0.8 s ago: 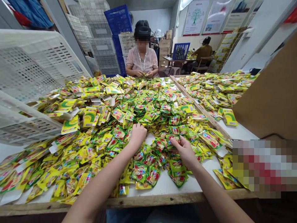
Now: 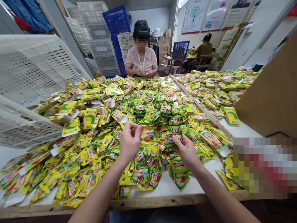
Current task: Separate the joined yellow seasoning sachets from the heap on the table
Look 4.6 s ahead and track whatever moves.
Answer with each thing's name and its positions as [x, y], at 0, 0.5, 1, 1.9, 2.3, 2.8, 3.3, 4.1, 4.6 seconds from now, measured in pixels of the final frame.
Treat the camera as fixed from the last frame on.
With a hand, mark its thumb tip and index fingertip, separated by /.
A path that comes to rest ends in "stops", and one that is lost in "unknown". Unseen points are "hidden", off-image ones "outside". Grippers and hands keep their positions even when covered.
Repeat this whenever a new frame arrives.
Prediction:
small stack of yellow and green sachets: [147, 134] [171, 152] [175, 159] [166, 145] [162, 143] [156, 141] [156, 143] [152, 143] hidden
small yellow watermelon-print carton: [119, 116] [119, 116] [120, 117] [154, 153] [155, 157] [152, 155] [150, 153] [148, 152] [151, 153]
left hand: [142, 126]/[138, 130] [133, 127]/[133, 129] [117, 119]/[119, 112] [156, 154]/[148, 146] [157, 158]/[150, 149] [158, 156]/[148, 146] [151, 155]/[145, 145] [151, 154]/[145, 144] [153, 154]/[148, 145]
right hand: [171, 135]/[171, 136] [169, 149]/[167, 148] [175, 153]/[172, 152] [163, 148]/[160, 145] [156, 146]/[159, 143] [154, 142]/[154, 135] [152, 138]/[156, 138] [156, 150]/[152, 145] [148, 158]/[149, 158]

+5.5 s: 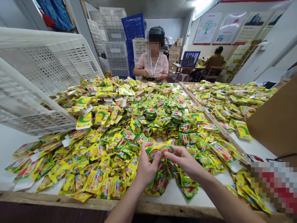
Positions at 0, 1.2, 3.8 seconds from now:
small stack of yellow and green sachets: hidden [151, 146] [174, 175]
left hand: [159, 151]/[153, 146] [156, 147]/[152, 142] [169, 180]/[158, 148]
right hand: [163, 153]/[160, 154] [167, 136]/[168, 132] [171, 172]/[163, 170]

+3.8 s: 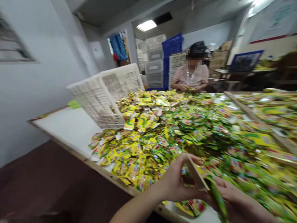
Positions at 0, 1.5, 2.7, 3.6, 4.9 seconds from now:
small yellow watermelon-print carton: [196, 175] [201, 178] outside hidden hidden
small stack of yellow and green sachets: hidden hidden hidden [232, 166] [222, 169]
left hand: [210, 197]/[197, 160] [206, 184]/[198, 166] [186, 174]/[181, 164] [193, 149]/[199, 152] [198, 161]/[191, 159]
right hand: [213, 191]/[201, 187] [199, 178]/[201, 176] outside [231, 168]/[222, 162] [226, 168]/[220, 163]

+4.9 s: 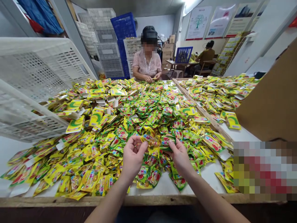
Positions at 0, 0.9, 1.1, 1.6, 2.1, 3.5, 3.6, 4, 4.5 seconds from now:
small stack of yellow and green sachets: [166, 142] [163, 143] [160, 140] [168, 153] [171, 148] hidden hidden hidden hidden
small yellow watermelon-print carton: [97, 117] hidden hidden [154, 146] [156, 156] [150, 149] [148, 149] [148, 152] [212, 88]
right hand: [168, 140]/[166, 137] [161, 138]/[162, 137] [160, 140]/[158, 137] [165, 156]/[162, 151] [167, 152]/[163, 146] [156, 148]/[155, 148] [154, 150]/[150, 151] [161, 150]/[167, 137] [221, 96]/[216, 94]

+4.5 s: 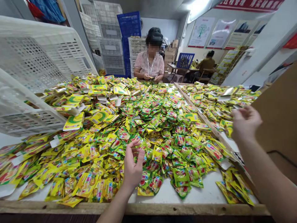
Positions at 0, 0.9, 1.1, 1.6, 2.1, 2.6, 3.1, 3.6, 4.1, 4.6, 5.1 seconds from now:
small stack of yellow and green sachets: hidden [157, 139] [163, 149] [164, 161] [165, 161] [164, 156] [185, 138] [172, 144] [163, 148] hidden hidden
small yellow watermelon-print carton: [99, 116] [99, 116] [99, 116] [99, 116] [99, 116] [103, 117] [153, 144] [158, 153] [155, 154] stops
left hand: [141, 149]/[138, 142] [157, 135]/[157, 138] [159, 143]/[156, 145] [166, 178]/[168, 188] [126, 119]/[123, 116] [107, 125]/[104, 120] [152, 151]/[149, 139] [155, 159]/[155, 145] stops
right hand: [229, 106]/[223, 102] [174, 132]/[169, 133] [166, 142]/[163, 144] [162, 152]/[163, 159] [165, 156]/[162, 156] [164, 151]/[162, 154] [186, 138]/[186, 133] [168, 147]/[167, 150] [159, 150]/[160, 147] [159, 156]/[154, 155] [156, 156]/[154, 152]

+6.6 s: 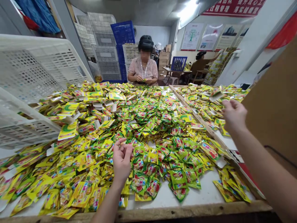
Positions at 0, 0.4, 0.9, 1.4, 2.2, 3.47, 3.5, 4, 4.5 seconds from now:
small stack of yellow and green sachets: hidden hidden [168, 138] [150, 158] [175, 175] [162, 149] [160, 149] [154, 149] hidden
small yellow watermelon-print carton: hidden hidden hidden hidden [102, 120] [152, 162] stops
left hand: [132, 143]/[125, 140] [136, 147]/[133, 144] [140, 155]/[143, 147] [148, 155]/[143, 157] [111, 123]/[109, 122] [158, 164]/[151, 151] [158, 164]/[151, 150] [157, 163]/[150, 150] [155, 163]/[151, 151]
right hand: [224, 96]/[204, 108] [158, 136]/[159, 133] [167, 130]/[165, 136] [155, 150]/[150, 150] [174, 176]/[170, 170] [158, 149]/[162, 149] [158, 149]/[161, 150] [158, 151]/[154, 150] [154, 160]/[151, 159]

